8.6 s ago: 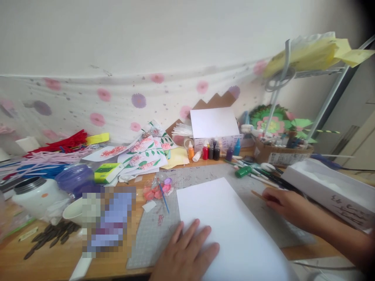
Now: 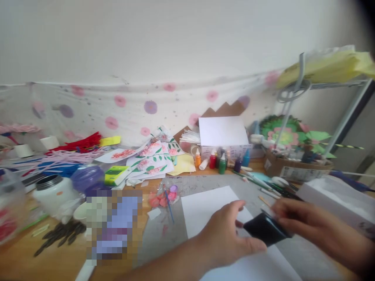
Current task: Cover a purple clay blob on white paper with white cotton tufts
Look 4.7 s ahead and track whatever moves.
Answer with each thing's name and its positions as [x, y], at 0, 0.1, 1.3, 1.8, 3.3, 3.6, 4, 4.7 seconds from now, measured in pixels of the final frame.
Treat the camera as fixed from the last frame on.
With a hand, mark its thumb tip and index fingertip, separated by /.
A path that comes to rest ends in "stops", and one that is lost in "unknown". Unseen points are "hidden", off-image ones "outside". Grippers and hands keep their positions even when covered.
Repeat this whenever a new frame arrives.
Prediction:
black clay packet: [265, 229] [261, 223] [240, 210] [233, 213] [235, 205] [240, 210] [238, 215] [234, 208]
left hand: [267, 253]/[244, 203] [269, 244]/[252, 210] [255, 220]/[245, 216] [253, 227]/[240, 221] [251, 221]/[241, 212] [254, 225]/[247, 216] [256, 233]/[247, 224] [248, 226]/[240, 219]
right hand: [276, 220]/[281, 227] [269, 216]/[276, 225] [250, 204]/[252, 208] [239, 212]/[245, 217] [254, 209]/[260, 217] [260, 214]/[263, 221] [250, 219]/[252, 226] unknown

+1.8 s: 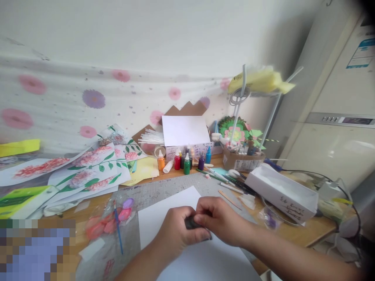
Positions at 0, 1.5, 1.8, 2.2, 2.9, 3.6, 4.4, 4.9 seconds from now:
black clay packet: [193, 222] [194, 213] [199, 217] [197, 223] [194, 215] [196, 226] [204, 242] [203, 231]
left hand: [211, 233]/[200, 228] [209, 227]/[201, 218] [212, 230]/[206, 220] [214, 237]/[206, 229] [207, 231]/[200, 224] [209, 243]/[201, 234] [218, 265]/[210, 252] [219, 248]/[208, 240]
right hand: [199, 219]/[203, 224] [211, 213]/[216, 220] [217, 217]/[219, 223] [208, 224]/[210, 232] unknown

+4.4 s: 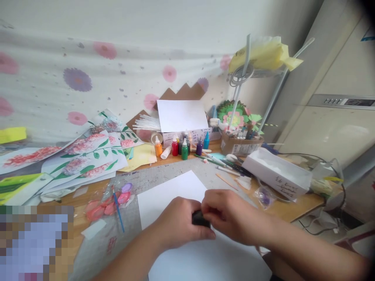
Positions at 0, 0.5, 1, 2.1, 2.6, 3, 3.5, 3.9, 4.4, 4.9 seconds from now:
black clay packet: [200, 219] [200, 209] [197, 211] [200, 213] [201, 219] [195, 208] [186, 193] [188, 194] [185, 191] [178, 190]
shallow white box with handwriting: [277, 173] [277, 173] [277, 173] [271, 172] [121, 158] [114, 156] [123, 153] stops
large metal scissors: hidden hidden hidden hidden hidden [257, 176] [257, 176] [257, 174] [255, 179] [224, 202]
left hand: [214, 238]/[207, 227] [215, 223]/[204, 217] [216, 232]/[207, 215] [211, 231]/[205, 220] [210, 243]/[206, 227] unknown
right hand: [212, 216]/[210, 222] [214, 192]/[216, 197] [204, 211]/[208, 216] [285, 181]/[290, 188] [139, 159]/[143, 162] [110, 150]/[117, 143] [260, 160]/[256, 161] [273, 183]/[262, 171] [251, 188]/[247, 168] [229, 222]/[214, 194]

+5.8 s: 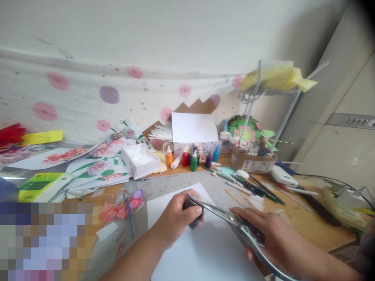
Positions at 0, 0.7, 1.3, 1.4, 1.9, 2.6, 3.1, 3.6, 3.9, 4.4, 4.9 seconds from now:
black clay packet: [194, 212] [198, 216] [199, 217] [199, 217] [201, 216] [199, 227] [201, 228] [201, 213] [192, 198] [183, 189] [188, 194]
large metal scissors: [239, 225] [241, 230] [240, 229] [239, 229] [247, 227] [248, 233] [247, 236] [278, 197] [280, 196] [288, 210] [288, 210]
purple clay in clear bag: [281, 219] [281, 219] [281, 219] [281, 219] [281, 219] [281, 219] [281, 219] [281, 219] [281, 219] [281, 219] [263, 215]
left hand: [202, 209]/[201, 211] [206, 223]/[205, 223] [207, 225]/[205, 224] [207, 226]/[205, 225] [209, 225]/[209, 220] [208, 237]/[211, 233] [209, 241]/[212, 234] [210, 233]/[212, 207] [205, 207]/[203, 194] [193, 190]/[191, 185] [197, 198]/[194, 192]
right hand: [244, 250]/[227, 213] [242, 249]/[227, 217] [243, 259]/[228, 215] [240, 257]/[227, 217] [250, 243]/[234, 210] [251, 257]/[234, 217] [249, 265]/[234, 227] [269, 199]/[270, 185] [284, 204]/[285, 195] [282, 202]/[279, 202] [270, 215]/[269, 219]

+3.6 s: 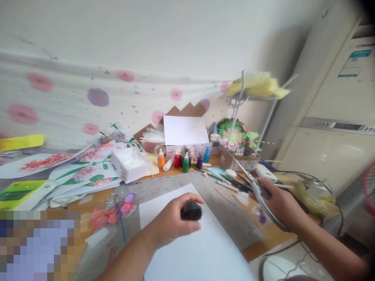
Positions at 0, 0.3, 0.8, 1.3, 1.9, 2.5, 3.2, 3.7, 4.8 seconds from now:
black clay packet: [191, 211] [183, 198] [174, 190] [179, 195] [174, 192] [176, 195] [176, 197] [190, 214] [187, 213]
large metal scissors: [258, 192] [261, 191] [267, 203] stops
purple clay in clear bag: [261, 216] [261, 216] [261, 216] [246, 209] [187, 189] [185, 194] [185, 199] [201, 211] [205, 208]
left hand: [199, 228]/[202, 205] [195, 205]/[193, 194] [184, 191]/[183, 186] [188, 198]/[185, 193] [184, 194]/[184, 189] [184, 198]/[184, 195] [185, 200]/[184, 197] [197, 222]/[201, 213] [195, 224]/[198, 218]
right hand: [252, 194]/[253, 182] [266, 199]/[267, 190] [263, 197]/[261, 197] [252, 209]/[251, 212] [203, 203]/[201, 196] [232, 257]/[221, 264] [211, 231]/[201, 237] [213, 209]/[203, 195] [205, 208]/[198, 207]

